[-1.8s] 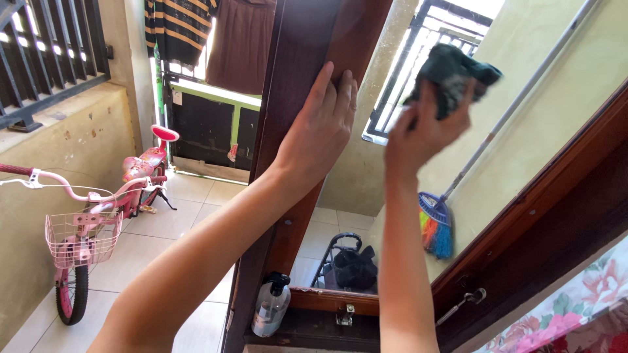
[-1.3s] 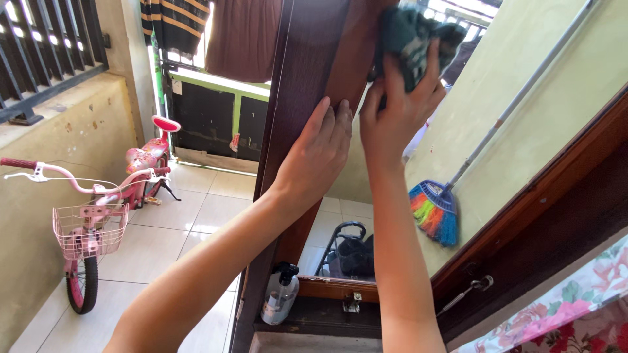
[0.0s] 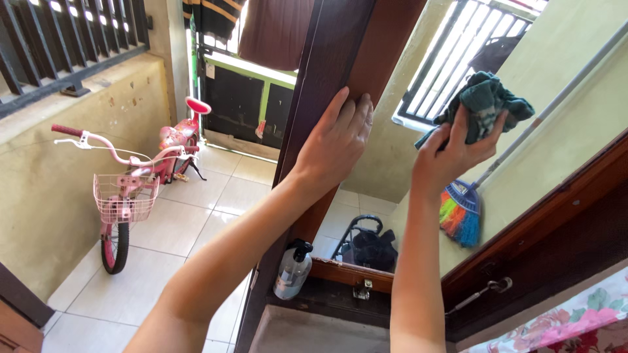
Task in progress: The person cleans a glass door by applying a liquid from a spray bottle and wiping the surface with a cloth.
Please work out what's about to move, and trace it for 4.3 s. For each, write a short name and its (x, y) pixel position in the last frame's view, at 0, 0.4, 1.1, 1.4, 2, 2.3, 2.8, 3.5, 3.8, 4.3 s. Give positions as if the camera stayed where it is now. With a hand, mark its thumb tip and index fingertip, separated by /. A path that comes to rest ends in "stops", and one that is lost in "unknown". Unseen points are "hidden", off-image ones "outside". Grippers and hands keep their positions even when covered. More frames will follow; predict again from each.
dark green cloth: (483, 106) (424, 80) (420, 86) (509, 118) (544, 130) (518, 120) (609, 152) outside (574, 179) (589, 164)
left hand: (355, 135)/(368, 102) (358, 136)/(368, 103) (365, 136)/(372, 107) (371, 139)/(380, 106) (414, 176)/(432, 146) (433, 186)/(453, 154) (449, 195)/(464, 163) (462, 215)/(476, 185) (448, 219)/(457, 190) (435, 219)/(445, 188)
right hand: (451, 131)/(457, 104) (390, 115)/(393, 88) (392, 123)/(396, 99) (463, 138)/(474, 114) (501, 153)/(512, 132) (479, 152)/(485, 131) (559, 168)/(579, 144) (581, 164)/(595, 142) (536, 196)/(545, 177) (551, 182)/(558, 161)

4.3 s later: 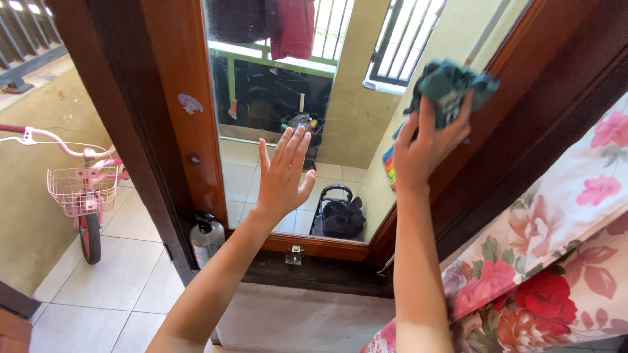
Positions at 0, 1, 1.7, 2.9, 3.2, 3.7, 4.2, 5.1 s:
dark green cloth: (450, 90) (429, 112) (403, 104) (351, 93) (305, 77) (217, 41) (227, 97) (290, 107)
left hand: (310, 172)/(307, 135) (306, 174)/(305, 136) (239, 155)/(226, 117) (209, 158)/(195, 115) (206, 162)/(191, 119) (184, 158)/(176, 115) (171, 159)/(173, 116) (186, 162)/(182, 122)
right hand: (420, 117)/(420, 91) (402, 128)/(403, 106) (376, 125)/(380, 101) (328, 114)/(328, 93) (284, 101)/(281, 81) (203, 78)/(191, 51) (210, 129)/(202, 110) (267, 127)/(269, 107)

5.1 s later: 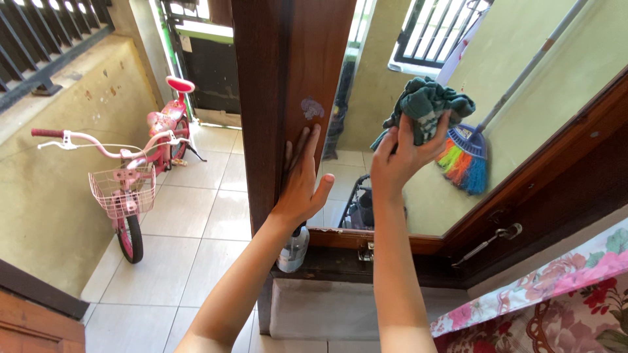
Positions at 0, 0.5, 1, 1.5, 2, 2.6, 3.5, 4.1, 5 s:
dark green cloth: (430, 109) (386, 111) (363, 105) (469, 127) (426, 120) (449, 122) (538, 158) (539, 153) (521, 165)
left hand: (332, 174)/(314, 130) (339, 177)/(316, 132) (342, 181)/(321, 135) (356, 185)/(327, 134) (394, 190)/(370, 145) (431, 197)/(406, 156) (450, 222)/(425, 185) (435, 224)/(413, 190) (391, 212)/(369, 182)
right hand: (397, 130)/(403, 109) (364, 143)/(361, 124) (339, 138)/(340, 124) (435, 145)/(442, 129) (402, 152)/(401, 138) (424, 153)/(427, 139) (506, 175)/(512, 159) (508, 171)/(512, 153) (491, 178)/(494, 164)

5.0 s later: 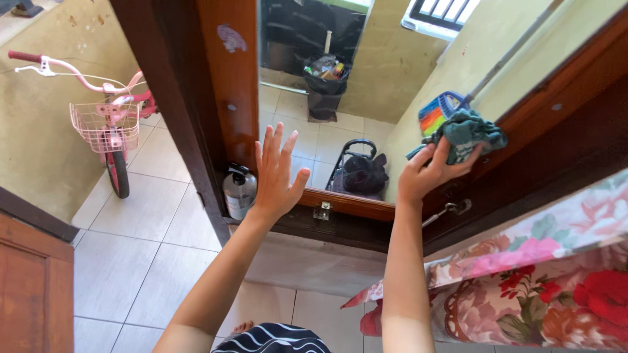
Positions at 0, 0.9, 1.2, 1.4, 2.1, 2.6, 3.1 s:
dark green cloth: (467, 135) (420, 123) (363, 104) (406, 120) (366, 106) (312, 87) (328, 94)
left hand: (310, 168)/(295, 134) (259, 146)/(236, 107) (253, 148)/(232, 107) (253, 150)/(232, 108) (248, 151)/(230, 108) stops
right hand: (434, 147)/(441, 132) (390, 135)/(399, 116) (340, 125)/(339, 107) (377, 134)/(383, 112) (337, 127)/(338, 109) (290, 115)/(288, 98) (304, 115)/(303, 95)

